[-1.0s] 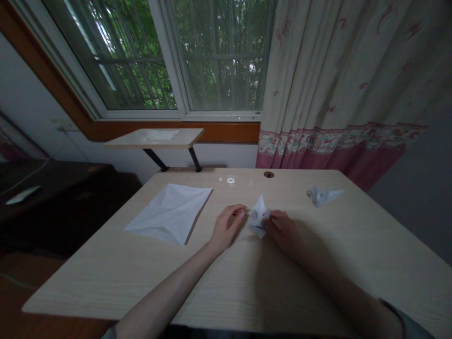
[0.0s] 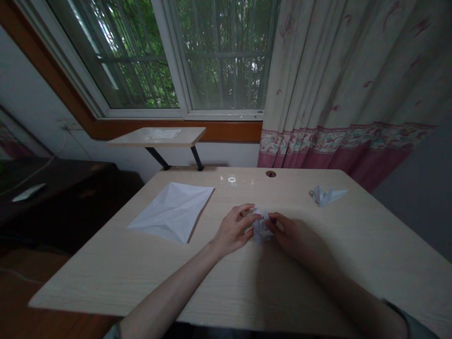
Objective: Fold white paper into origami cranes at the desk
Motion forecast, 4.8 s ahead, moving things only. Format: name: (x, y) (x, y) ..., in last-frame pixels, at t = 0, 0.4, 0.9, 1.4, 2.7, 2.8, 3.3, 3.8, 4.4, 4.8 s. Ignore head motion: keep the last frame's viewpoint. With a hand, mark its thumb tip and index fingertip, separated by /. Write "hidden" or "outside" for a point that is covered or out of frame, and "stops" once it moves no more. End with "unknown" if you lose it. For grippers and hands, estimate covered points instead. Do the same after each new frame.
white paper crane: (261, 224) (261, 224) (260, 221) (261, 220) (265, 216) (268, 216) (288, 217) (322, 216) (330, 208) (325, 210)
left hand: (251, 227)/(260, 217) (251, 227)/(255, 221) (254, 227)/(254, 224) (255, 222)/(256, 223) (264, 238)/(270, 231) (266, 238)/(271, 235) (270, 222)/(265, 214) (300, 217)/(298, 216) (312, 207)/(314, 205) (308, 210)/(309, 199)
right hand: (269, 221)/(266, 224) (271, 220)/(267, 221) (271, 220)/(268, 222) (271, 222)/(269, 225) (273, 220)/(272, 226) (276, 220)/(275, 226) (309, 221)/(310, 230) (334, 224)/(333, 231) (340, 212)/(340, 213) (332, 214)/(334, 217)

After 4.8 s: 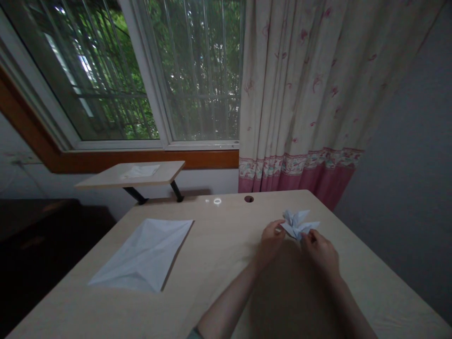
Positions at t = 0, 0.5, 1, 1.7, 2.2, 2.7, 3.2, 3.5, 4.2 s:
creased white square paper sheet: (145, 252) (145, 252) (145, 252) (145, 252) (145, 252) (153, 253) (156, 254) (162, 254) (224, 253)
left hand: (283, 233)/(284, 221) (283, 235)/(287, 222) (284, 237)/(284, 220) (240, 226)/(238, 214) (172, 231)/(176, 225) (144, 243)/(146, 235) (146, 245)/(145, 238) (151, 244)/(155, 239) (203, 246)/(201, 228)
right hand: (303, 234)/(306, 236) (306, 238)/(306, 232) (305, 236)/(307, 230) (287, 229)/(286, 218) (220, 247)/(212, 238) (185, 251)/(178, 245) (183, 257)/(175, 252) (190, 256)/(183, 253) (248, 237)/(250, 245)

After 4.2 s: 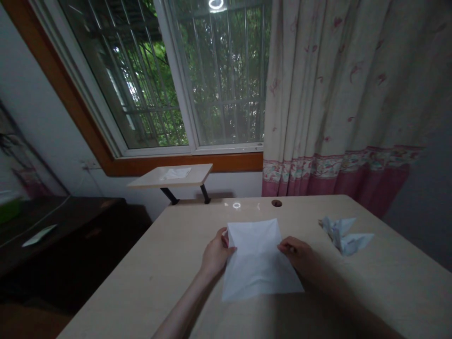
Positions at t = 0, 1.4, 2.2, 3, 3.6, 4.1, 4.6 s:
creased white square paper sheet: (257, 258) (269, 253) (271, 257) (273, 270) (274, 271) (272, 272) (269, 268)
left hand: (232, 248)/(228, 229) (243, 247)/(237, 227) (241, 244)/(237, 226) (227, 239)/(239, 226) (260, 269)/(263, 262) (266, 282)/(267, 263) (269, 283)/(265, 257)
right hand: (280, 244)/(282, 252) (292, 242)/(294, 230) (303, 236)/(297, 220) (322, 230)/(300, 239) (302, 244)/(298, 263) (287, 266)/(276, 259) (283, 272)/(269, 254)

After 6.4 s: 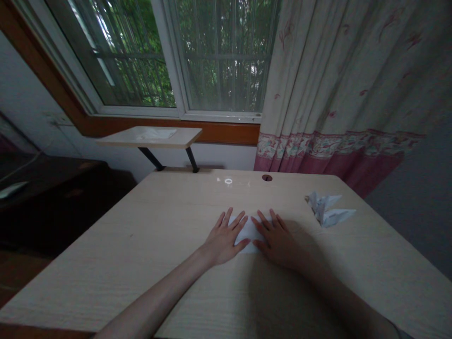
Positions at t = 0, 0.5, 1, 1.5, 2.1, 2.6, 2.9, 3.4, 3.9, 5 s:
left hand: (249, 242)/(249, 218) (247, 247)/(248, 218) (246, 257)/(249, 221) (245, 251)/(248, 232) (244, 235)/(244, 235) (235, 231)/(243, 228) (232, 231)/(242, 227) (230, 227)/(237, 225) (229, 220)/(239, 212) (241, 232)/(244, 218)
right hand: (255, 241)/(253, 220) (258, 245)/(253, 220) (258, 246)/(255, 218) (258, 252)/(254, 222) (263, 242)/(253, 231) (269, 228)/(264, 229) (271, 226)/(267, 223) (273, 225)/(269, 225) (267, 223)/(260, 211) (258, 233)/(255, 216)

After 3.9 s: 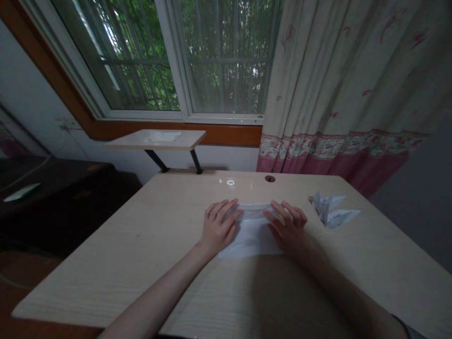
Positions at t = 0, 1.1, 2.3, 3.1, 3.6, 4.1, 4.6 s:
left hand: (234, 220)/(243, 212) (245, 232)/(247, 218) (245, 236)/(250, 224) (248, 245)/(249, 223) (248, 250)/(249, 222) (251, 248)/(252, 224) (246, 240)/(250, 217)
right hand: (271, 223)/(264, 212) (262, 233)/(258, 216) (271, 227)/(267, 205) (276, 226)/(271, 215) (277, 224)/(276, 226) (285, 219)/(268, 212) (275, 234)/(266, 213)

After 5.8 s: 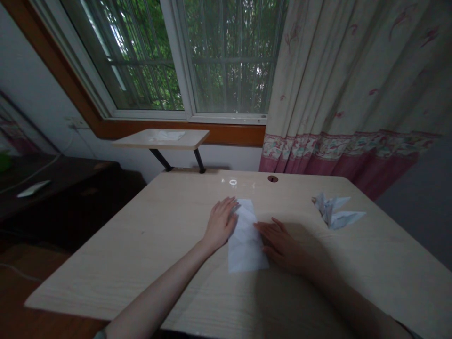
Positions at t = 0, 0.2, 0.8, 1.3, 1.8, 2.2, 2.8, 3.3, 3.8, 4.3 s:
creased white square paper sheet: (246, 235) (246, 236) (253, 236) (254, 232) (257, 234) stops
left hand: (235, 214)/(239, 205) (239, 222)/(246, 212) (239, 220)/(245, 213) (241, 224)/(249, 208) (250, 232)/(255, 224) (252, 235)/(259, 222) (255, 239)/(256, 219) (256, 242)/(249, 214) (256, 254)/(257, 219) (254, 248)/(256, 232)
right hand: (262, 248)/(253, 229) (261, 247)/(250, 235) (267, 233)/(261, 229) (266, 235)/(263, 223) (271, 235)/(259, 224) (271, 236)/(258, 222) (262, 242)/(259, 220) (262, 244)/(260, 220) (265, 258)/(261, 222) (265, 251)/(261, 223)

